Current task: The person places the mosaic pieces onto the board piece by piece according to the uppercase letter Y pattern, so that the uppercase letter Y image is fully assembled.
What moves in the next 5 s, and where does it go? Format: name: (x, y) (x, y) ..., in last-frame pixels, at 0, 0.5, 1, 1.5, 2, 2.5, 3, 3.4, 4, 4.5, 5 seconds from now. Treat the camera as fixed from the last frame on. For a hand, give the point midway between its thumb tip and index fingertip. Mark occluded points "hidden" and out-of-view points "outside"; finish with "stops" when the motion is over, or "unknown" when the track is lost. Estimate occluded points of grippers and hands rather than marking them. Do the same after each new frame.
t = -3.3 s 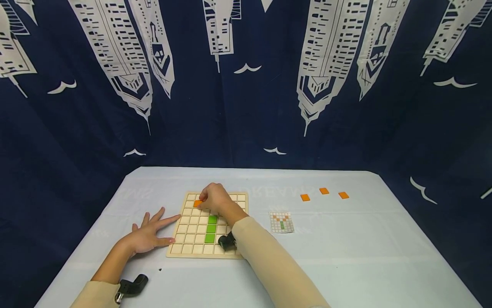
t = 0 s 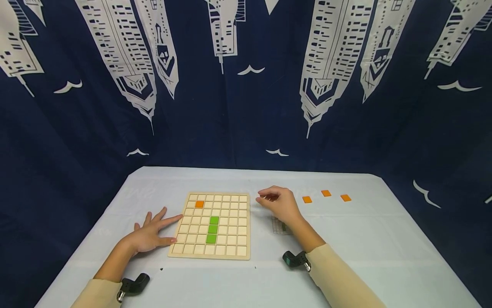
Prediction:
right hand: (263, 197) (286, 201) (310, 199) (331, 194) (347, 191) (349, 194) (351, 198) stops

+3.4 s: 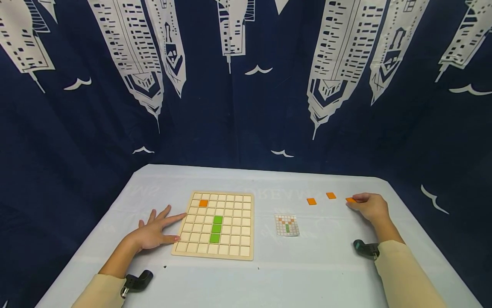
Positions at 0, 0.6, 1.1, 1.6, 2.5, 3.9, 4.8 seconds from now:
orange square mosaic tile: (351, 200) (351, 201) (350, 201) (350, 201) (348, 202) (337, 206) (319, 211)
right hand: (357, 202) (358, 203) (358, 203) (358, 204) (355, 205) (343, 207) (325, 213)

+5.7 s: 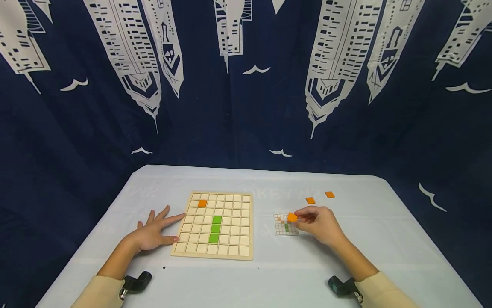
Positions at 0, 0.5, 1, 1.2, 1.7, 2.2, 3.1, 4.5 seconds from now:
orange square mosaic tile: (292, 217) (278, 220) (263, 221) (257, 220) (245, 217) (234, 214) (219, 212) (210, 210)
right hand: (300, 221) (285, 223) (269, 224) (264, 223) (252, 219) (240, 216) (225, 213) (216, 211)

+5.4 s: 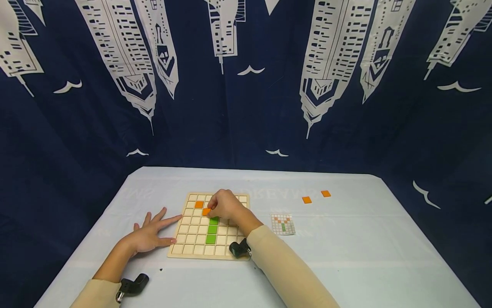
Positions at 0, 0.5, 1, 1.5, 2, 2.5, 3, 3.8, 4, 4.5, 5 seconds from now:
right hand: (213, 214) (214, 211) (224, 206) (236, 203) (249, 201) (262, 201) (279, 202) (303, 201) (309, 198) (325, 194) (330, 194)

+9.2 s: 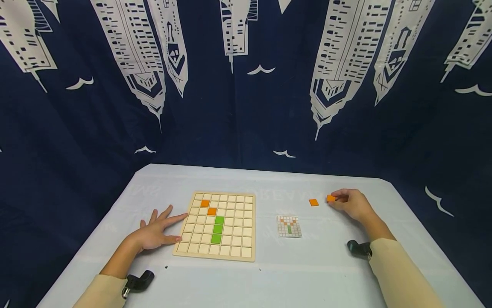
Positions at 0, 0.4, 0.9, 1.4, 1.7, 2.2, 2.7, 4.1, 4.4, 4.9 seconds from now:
orange square mosaic tile: (331, 198) (328, 201) (317, 206) (302, 211) (294, 215) (279, 218) (265, 221) (239, 214) (235, 213) (231, 212)
right hand: (336, 200) (332, 203) (322, 207) (308, 215) (299, 219) (284, 221) (271, 224) (244, 217) (241, 215) (237, 214)

